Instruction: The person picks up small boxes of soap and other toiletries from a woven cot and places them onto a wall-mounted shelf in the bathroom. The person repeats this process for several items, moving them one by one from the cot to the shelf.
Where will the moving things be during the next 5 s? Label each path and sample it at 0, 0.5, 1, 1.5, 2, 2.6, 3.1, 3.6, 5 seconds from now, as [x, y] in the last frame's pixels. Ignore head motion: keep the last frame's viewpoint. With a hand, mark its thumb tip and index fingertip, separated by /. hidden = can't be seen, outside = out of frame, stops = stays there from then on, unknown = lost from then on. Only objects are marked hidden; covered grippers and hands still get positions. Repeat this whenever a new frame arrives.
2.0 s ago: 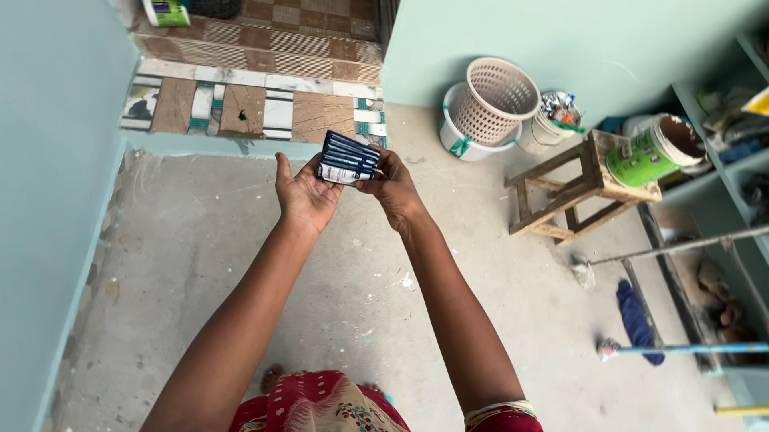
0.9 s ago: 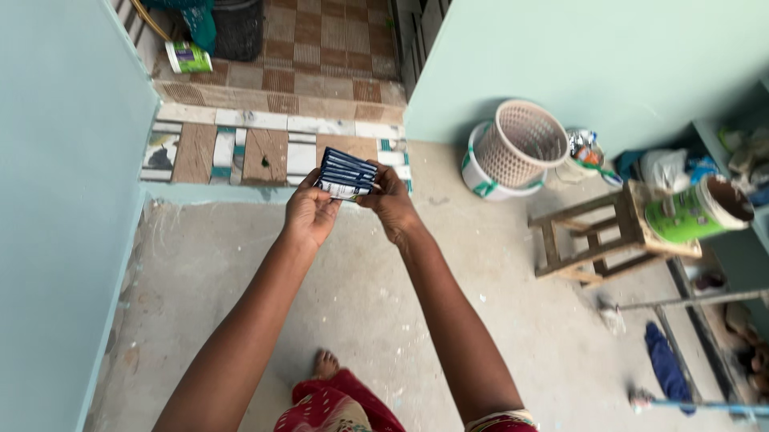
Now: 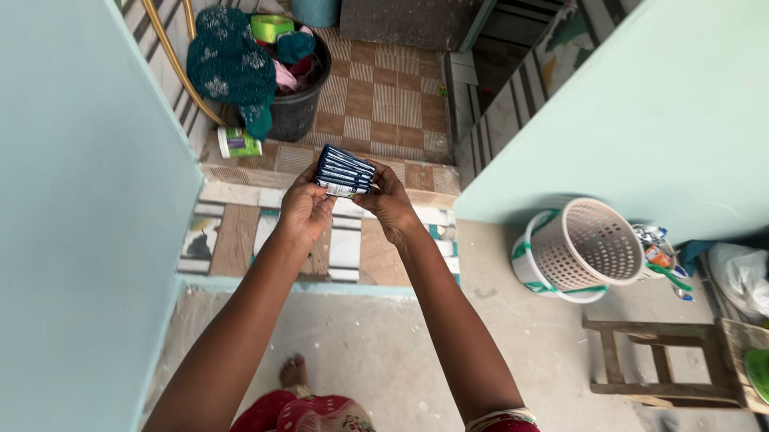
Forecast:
bunch of dark blue sachets: [344, 172] [330, 90] outside outside outside outside outside outside outside
left hand: [323, 190]/[324, 159] [315, 118]/[314, 98] [358, 36]/[358, 17] outside outside outside outside outside outside
right hand: [355, 197]/[362, 164] [341, 122]/[349, 96] [387, 30]/[392, 8] outside outside outside outside outside outside

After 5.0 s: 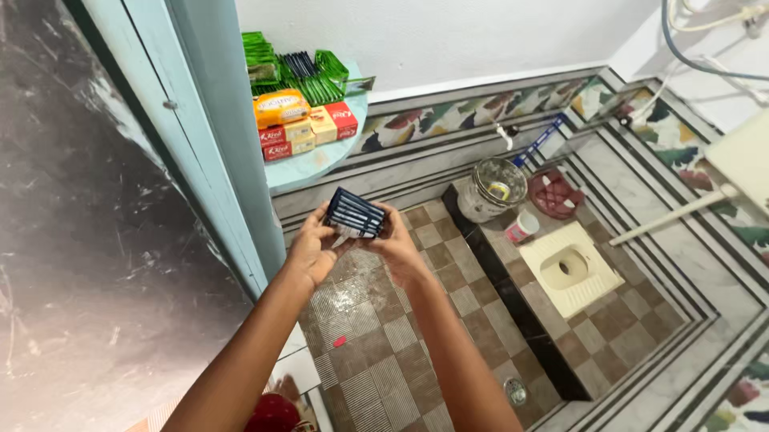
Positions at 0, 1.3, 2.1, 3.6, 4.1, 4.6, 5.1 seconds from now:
bunch of dark blue sachets: [356, 215] [294, 37] [288, 57] [290, 56] hidden hidden hidden
left hand: [332, 231]/[331, 203] [334, 167]/[340, 145] [333, 170]/[343, 148] [313, 255]/[304, 225] [298, 297]/[302, 262] [252, 389]/[263, 347] outside/[249, 423]
right hand: [361, 243]/[371, 209] [290, 62]/[311, 44] [306, 96]/[312, 56] [327, 257]/[327, 219] [304, 304]/[316, 267] [258, 396]/[284, 361] outside

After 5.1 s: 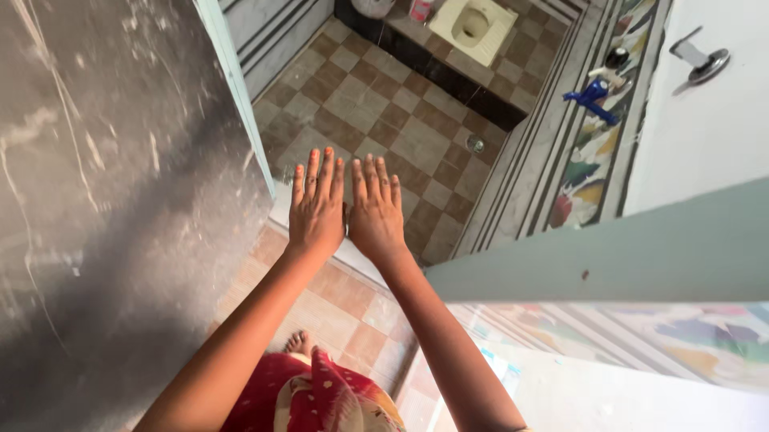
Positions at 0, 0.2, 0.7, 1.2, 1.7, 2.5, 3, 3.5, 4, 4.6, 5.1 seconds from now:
left hand: [334, 201]/[336, 159] [363, 240]/[370, 201] [451, 339]/[455, 303] [551, 396]/[560, 363] [678, 414]/[697, 389] [735, 422]/[755, 399] outside outside outside outside outside
right hand: [347, 204]/[357, 161] [379, 247]/[389, 202] [457, 346]/[470, 310] [558, 401]/[576, 370] [690, 424]/[711, 400] [738, 427]/[766, 406] outside outside outside outside outside

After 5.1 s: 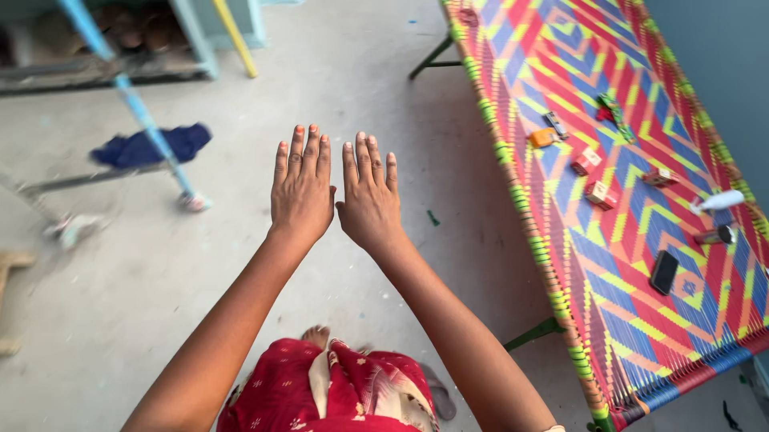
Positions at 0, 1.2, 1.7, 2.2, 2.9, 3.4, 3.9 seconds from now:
orange Santoor soap bar: [542, 138] [542, 138] [538, 138] [524, 156] [518, 82] [442, 83] [311, 150]
left hand: [331, 185]/[322, 137] [563, 78]/[573, 44] [571, 86]/[574, 60] [551, 103]/[547, 86] [527, 69]/[513, 68] [454, 81]/[438, 78] [321, 168]/[298, 167]
right hand: [340, 202]/[351, 145] [563, 81]/[589, 42] [545, 134]/[558, 115] [525, 150]/[537, 137] [574, 54]/[549, 52] [489, 55]/[474, 57] [359, 118]/[338, 118]

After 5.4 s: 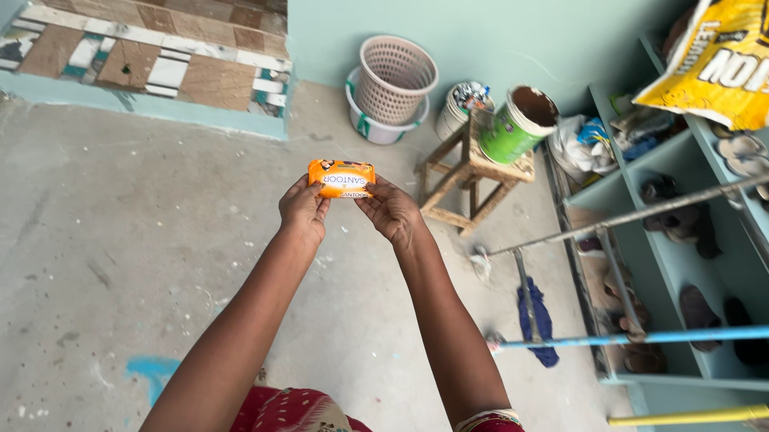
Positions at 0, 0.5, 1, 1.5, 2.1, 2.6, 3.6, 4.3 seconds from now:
orange Santoor soap bar: [341, 179] [238, 78] [178, 6] outside outside outside outside outside
left hand: [318, 183]/[313, 172] [226, 85]/[225, 78] [171, 21]/[174, 17] outside outside outside outside outside
right hand: [370, 184]/[365, 173] [271, 98]/[273, 91] [210, 27]/[214, 23] outside outside outside outside outside

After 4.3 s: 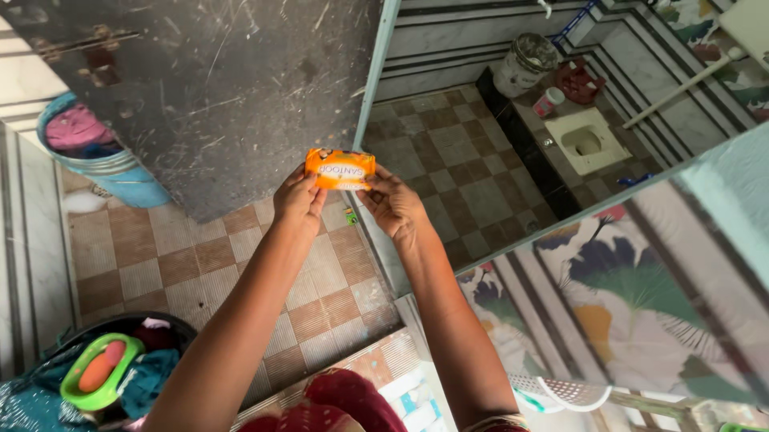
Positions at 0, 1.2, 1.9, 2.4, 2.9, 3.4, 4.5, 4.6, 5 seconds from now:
orange Santoor soap bar: [340, 169] outside outside outside outside outside hidden hidden hidden
left hand: [313, 173]/[310, 162] [399, 8]/[397, 1] outside outside outside outside [391, 63]/[395, 30] [396, 69]/[401, 36] [417, 117]/[425, 85]
right hand: [371, 178]/[366, 163] [444, 5]/[445, 2] outside outside outside outside [403, 71]/[417, 35] [403, 80]/[419, 45] [420, 132]/[439, 98]

